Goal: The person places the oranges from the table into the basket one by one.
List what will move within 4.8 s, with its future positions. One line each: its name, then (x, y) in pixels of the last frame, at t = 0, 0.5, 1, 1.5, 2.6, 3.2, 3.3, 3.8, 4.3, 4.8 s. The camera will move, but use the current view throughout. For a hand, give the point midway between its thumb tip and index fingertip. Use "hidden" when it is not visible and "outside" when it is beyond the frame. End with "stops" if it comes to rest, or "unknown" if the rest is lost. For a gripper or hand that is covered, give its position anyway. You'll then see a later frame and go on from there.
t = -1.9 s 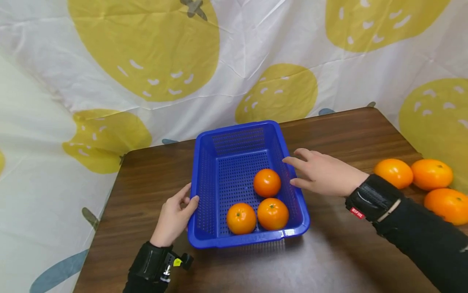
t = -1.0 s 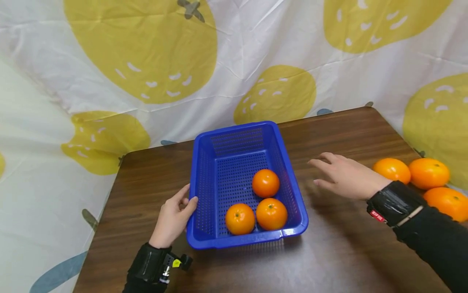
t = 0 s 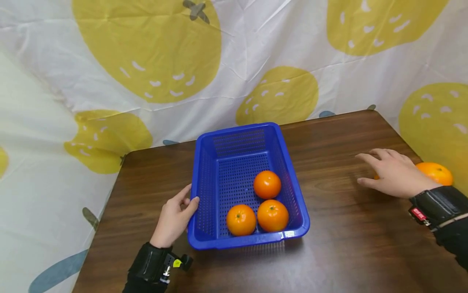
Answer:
orange: (393, 176) (393, 176) (393, 176) (390, 177) (388, 178) (381, 174) (377, 173) (364, 169) (351, 162) (327, 159)
right hand: (343, 167) (354, 170) (359, 174) (362, 175) (360, 175) (355, 172) (352, 172) (341, 169) (329, 163) (308, 162)

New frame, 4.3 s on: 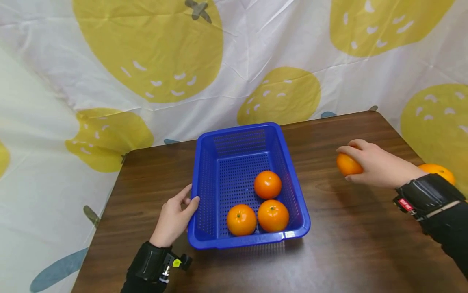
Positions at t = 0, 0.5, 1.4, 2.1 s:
orange: (352, 163) (328, 160) (311, 154) hidden
right hand: (330, 164) (309, 163) (293, 159) unknown

